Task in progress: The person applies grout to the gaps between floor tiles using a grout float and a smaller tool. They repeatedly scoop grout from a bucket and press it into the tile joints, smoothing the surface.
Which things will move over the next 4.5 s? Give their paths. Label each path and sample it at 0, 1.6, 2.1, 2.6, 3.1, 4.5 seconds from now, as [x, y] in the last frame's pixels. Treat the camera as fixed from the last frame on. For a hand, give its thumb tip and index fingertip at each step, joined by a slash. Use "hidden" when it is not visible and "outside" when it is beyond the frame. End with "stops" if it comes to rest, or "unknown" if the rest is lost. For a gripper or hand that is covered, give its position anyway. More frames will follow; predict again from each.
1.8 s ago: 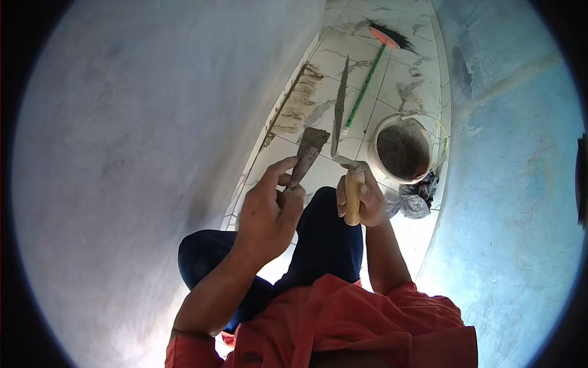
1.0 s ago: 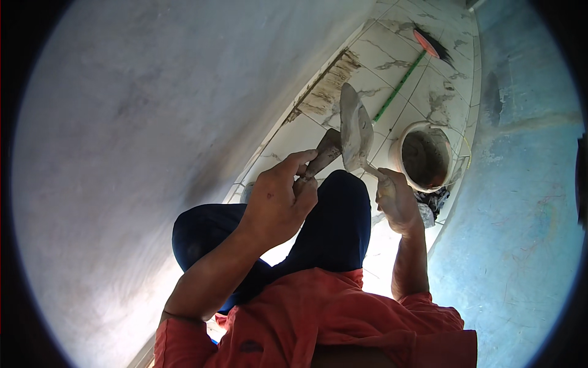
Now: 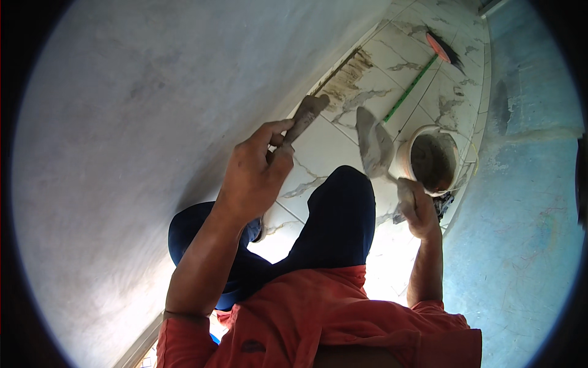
small putty knife: [300, 123] [296, 132] [294, 134] [292, 153] [291, 155] [304, 123]
pointed trowel with wooden handle: [381, 163] [322, 118] [317, 110] [321, 97] [325, 105] [331, 121]
left hand: [283, 152]/[287, 125] [304, 135]/[293, 133] [302, 139]/[291, 136] [297, 157]/[288, 154] [293, 162]/[288, 156] [307, 131]/[306, 130]
right hand: [401, 203]/[403, 180] [348, 129]/[338, 122] [345, 115]/[333, 111] [347, 97]/[333, 93] [354, 107]/[340, 101] [358, 121]/[352, 117]

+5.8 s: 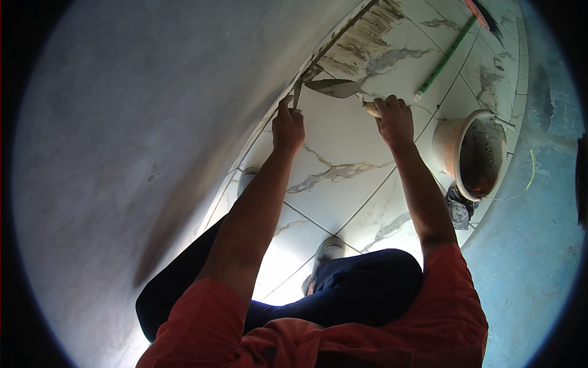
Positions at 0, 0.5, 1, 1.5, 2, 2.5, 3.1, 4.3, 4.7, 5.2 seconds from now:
small putty knife: [296, 98] [288, 129] [285, 132] [286, 132] [307, 110] [352, 100] [339, 117] [348, 118] [322, 96] [288, 114]
pointed trowel with wooden handle: [349, 92] [347, 73] [345, 75] [353, 67] [356, 92] [341, 97] [356, 91] [347, 99] [352, 121] [343, 124]
left hand: [295, 112]/[289, 100] [287, 144]/[283, 130] [284, 147]/[280, 134] [284, 146]/[280, 132] [308, 132]/[306, 114] [348, 124]/[347, 105] [338, 145]/[335, 121] [348, 141]/[342, 119] [322, 120]/[315, 103] [293, 129]/[283, 113]
right hand: [379, 114]/[377, 103] [383, 87]/[376, 78] [385, 85]/[376, 78] [390, 86]/[382, 69] [395, 99]/[389, 91] [387, 110]/[386, 100] [375, 122]/[385, 112] [359, 140]/[376, 131] [365, 144]/[379, 134] [357, 151]/[368, 141]

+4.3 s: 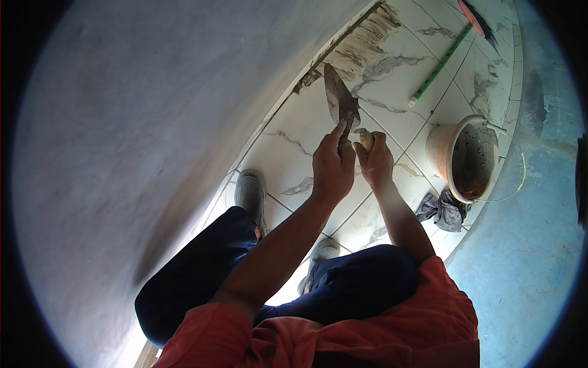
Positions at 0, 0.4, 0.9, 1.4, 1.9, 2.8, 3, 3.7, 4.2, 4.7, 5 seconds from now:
small putty knife: [346, 122] [322, 101] [287, 118] [294, 115] [292, 126] [293, 136] [294, 127] [291, 140] [292, 144] [294, 140] [296, 138]
pointed trowel with wooden handle: [345, 104] [349, 126] [339, 128] [329, 124] [321, 112] [327, 113] [327, 113] [331, 109] [330, 114] [350, 114] [357, 119]
left hand: [346, 144]/[341, 124] [322, 124]/[315, 107] [292, 132]/[283, 116] [304, 131]/[287, 117] [303, 140]/[286, 127] [295, 150]/[287, 138] [296, 141]/[289, 130] [295, 154]/[286, 143] [296, 158]/[287, 147] [299, 158]/[292, 148] [297, 156]/[297, 148]
right hand: [356, 144]/[372, 136] [361, 148]/[375, 139] [354, 155]/[365, 145] [348, 148]/[355, 146] [340, 134]/[348, 135] [347, 136]/[352, 130] [347, 136]/[349, 132] [354, 133]/[360, 125] [350, 138]/[358, 132] [361, 145]/[367, 135] [359, 154]/[367, 142]

